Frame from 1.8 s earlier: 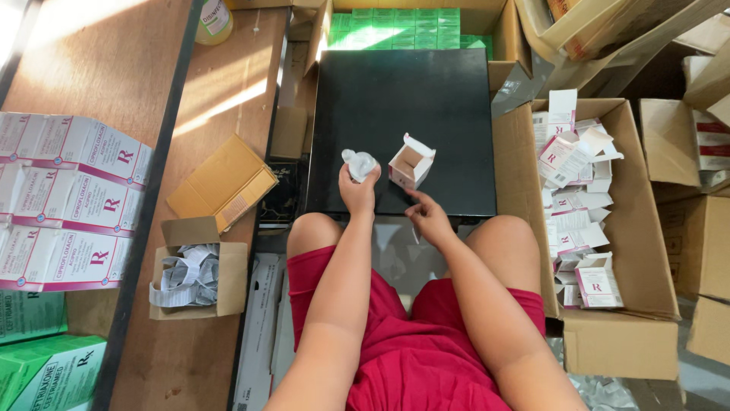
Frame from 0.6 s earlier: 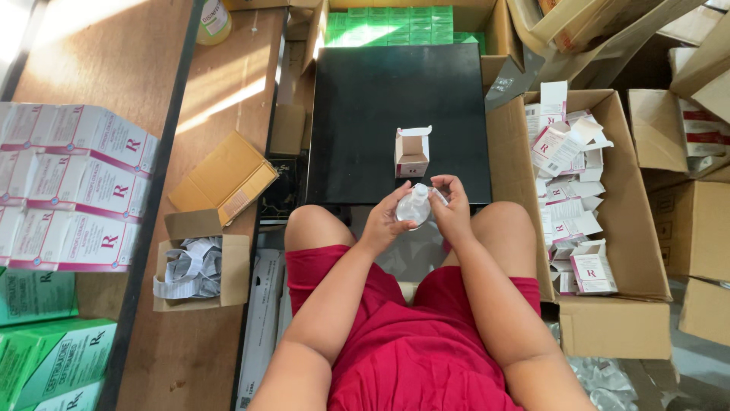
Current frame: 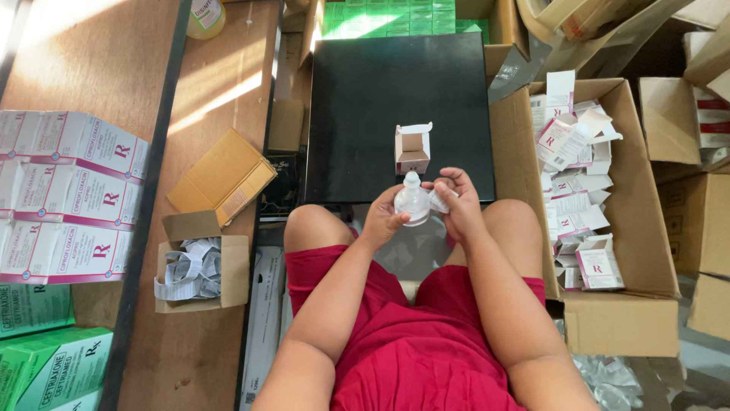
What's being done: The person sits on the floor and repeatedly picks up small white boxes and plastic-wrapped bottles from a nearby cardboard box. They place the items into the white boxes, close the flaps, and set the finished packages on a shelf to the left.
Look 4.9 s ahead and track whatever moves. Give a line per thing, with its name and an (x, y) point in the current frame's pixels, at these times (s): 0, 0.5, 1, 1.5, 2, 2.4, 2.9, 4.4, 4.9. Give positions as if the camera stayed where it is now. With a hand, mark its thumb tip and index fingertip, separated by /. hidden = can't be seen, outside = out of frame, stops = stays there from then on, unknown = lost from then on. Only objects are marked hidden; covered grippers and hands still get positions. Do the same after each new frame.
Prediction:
small clear plastic bottle: (412, 200) (401, 191) (410, 194) (409, 188) (412, 186) (445, 168) (400, 151) (408, 141) (414, 144)
folded white paper leaflet: (438, 201) (418, 196) (419, 200) (397, 198) (403, 191) (436, 174) (391, 159) hidden hidden
left hand: (409, 215)/(410, 186) (410, 206)/(390, 175) (419, 211)/(391, 190) (422, 208)/(391, 186) (412, 203)/(397, 185) (408, 196)/(405, 162) (413, 188)/(418, 155) (412, 199)/(390, 148) (409, 192)/(394, 149)
right hand: (438, 186)/(442, 173) (422, 194)/(419, 175) (423, 195)/(423, 190) (430, 190)/(419, 185) (403, 203)/(410, 185) (441, 182)/(440, 173) (402, 168)/(403, 150) (402, 158)/(426, 143) (407, 161)/(427, 130)

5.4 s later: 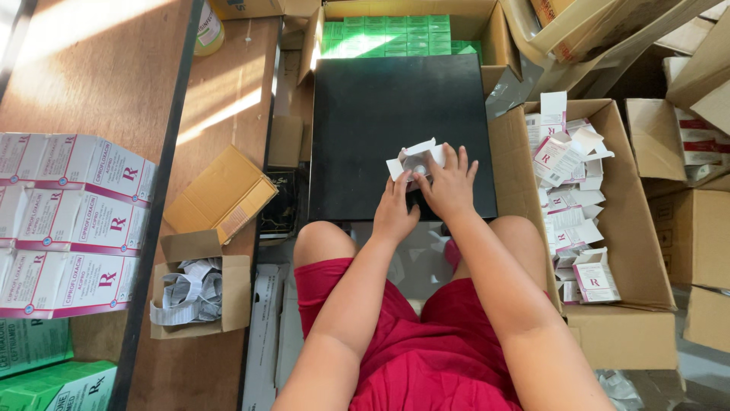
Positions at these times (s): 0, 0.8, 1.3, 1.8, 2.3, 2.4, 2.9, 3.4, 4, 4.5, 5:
white and pink medicine box: (416, 167) (418, 167) (417, 162) (419, 162) (417, 170) (417, 170) (421, 169) (406, 170) (362, 179) (87, 114) (101, 123)
left hand: (415, 207)/(407, 170) (416, 204)/(411, 171) (417, 203)/(401, 166) (422, 207)/(407, 165) (422, 201)/(395, 162) (420, 201)/(395, 163) (420, 207)/(408, 167) (403, 196)/(402, 178) (369, 193)/(359, 168) (78, 119)/(59, 69) (106, 138)/(66, 89)
right hand: (416, 176)/(428, 153) (420, 167)/(426, 155) (428, 152)/(431, 147) (419, 168)/(422, 150) (425, 179)/(421, 170) (426, 179)/(422, 170) (427, 179)/(425, 173) (415, 189)/(409, 184) (415, 197)/(412, 189) (402, 207)/(398, 198) (404, 208)/(400, 199)

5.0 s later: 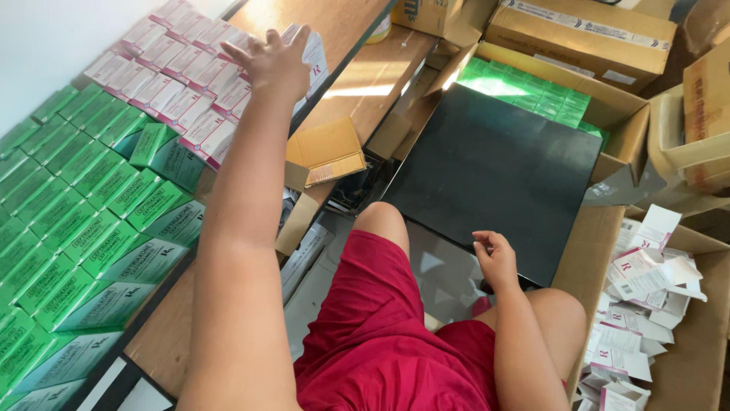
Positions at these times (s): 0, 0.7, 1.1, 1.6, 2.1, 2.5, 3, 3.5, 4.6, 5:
white and pink medicine box: (308, 57) outside outside hidden hidden hidden hidden hidden hidden hidden
white and pink medicine box: (636, 275) (636, 275) (636, 275) (636, 275) (636, 275) (636, 275) (636, 275) (636, 275) (636, 275) (651, 292)
left hand: (304, 69)/(301, 25) outside outside (465, 75)/(487, 30) (586, 393)/(612, 394) (577, 390)/(582, 382) (566, 393)/(570, 389) (566, 409)/(572, 400) (507, 234)/(508, 210) (504, 240)/(489, 192)
right hand: (476, 242)/(476, 233) (477, 235)/(477, 228) (472, 228)/(473, 222) (499, 243)/(498, 235) outside outside outside outside (564, 394)/(566, 393) (613, 303)/(645, 322)

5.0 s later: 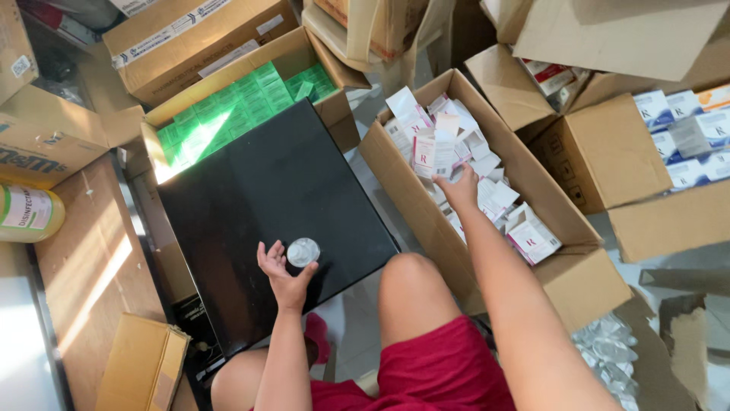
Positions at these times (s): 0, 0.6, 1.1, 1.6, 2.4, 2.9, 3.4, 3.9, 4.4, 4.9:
white and pink medicine box: (433, 154) (440, 193) (302, 306) (315, 289) (313, 282) (312, 283) (319, 270) (311, 272) (353, 235) (317, 281)
folded white paper leaflet: hidden hidden hidden hidden hidden hidden hidden hidden (278, 300) (259, 290)
left hand: (315, 263)/(262, 244) (299, 255)/(267, 240) (276, 313)/(299, 283) (281, 308)/(304, 286) (306, 302)/(303, 274) (274, 321)/(285, 278) (319, 283)/(337, 268) (299, 284)/(307, 268) (275, 292)/(272, 291) (271, 288)/(221, 294)
right hand: (434, 176)/(461, 162) (427, 201)/(464, 180) (321, 334)/(311, 283) (332, 267)/(327, 248) (328, 282)/(325, 249) (337, 277)/(332, 254) (331, 275)/(326, 259) (321, 282)/(316, 260) (361, 230)/(349, 216) (324, 293)/(332, 248)

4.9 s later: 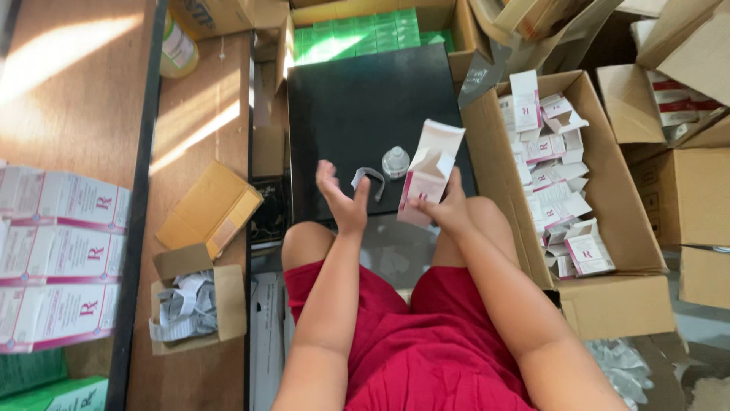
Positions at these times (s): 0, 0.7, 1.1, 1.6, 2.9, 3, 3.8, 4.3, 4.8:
white and pink medicine box: (428, 177) (373, 178) (435, 179) (426, 201) (400, 208) (399, 208) (403, 215) (410, 206) (319, 163)
left hand: (366, 181)/(326, 166) (350, 180)/(350, 162) (412, 226)/(387, 167) (424, 226)/(412, 207) (414, 217)/(396, 182) (409, 211)/(398, 182) (389, 194)/(389, 196) (411, 229)/(394, 187) (326, 176)/(315, 169)
right hand: (413, 200)/(432, 169) (406, 214)/(416, 187) (438, 185)/(450, 171) (432, 203)/(441, 181) (418, 196)/(416, 190) (415, 199)/(411, 189) (410, 214)/(413, 185) (414, 206)/(426, 177) (384, 191)/(381, 169)

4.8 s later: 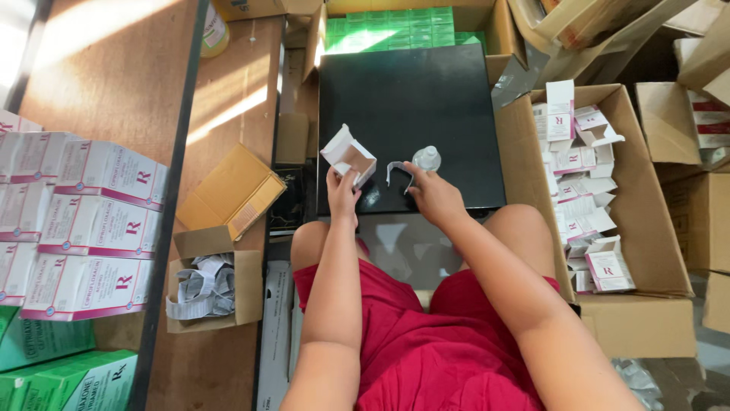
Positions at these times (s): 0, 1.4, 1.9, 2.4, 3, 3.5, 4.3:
white and pink medicine box: (350, 158) (383, 171) (400, 166) (400, 166) (400, 166) (400, 166) (407, 170)
small clear plastic bottle: (427, 160) (421, 164) (449, 175) (441, 198) (440, 189) (470, 169) (433, 171)
folded white paper leaflet: (398, 168) (410, 162) (436, 171) (428, 186) (424, 190) (457, 169) (417, 173)
left hand: (352, 171)/(341, 163) (369, 172)/(355, 160) (396, 175)/(367, 167) (443, 209)/(434, 182) (435, 203)/(425, 200) (383, 173)/(366, 155) (397, 181)/(394, 160)
right hand: (410, 191)/(409, 170) (411, 180)/(432, 157) (436, 185)/(454, 167) (434, 215)/(446, 179) (431, 202)/(437, 193) (470, 179)/(467, 164) (422, 187)/(438, 156)

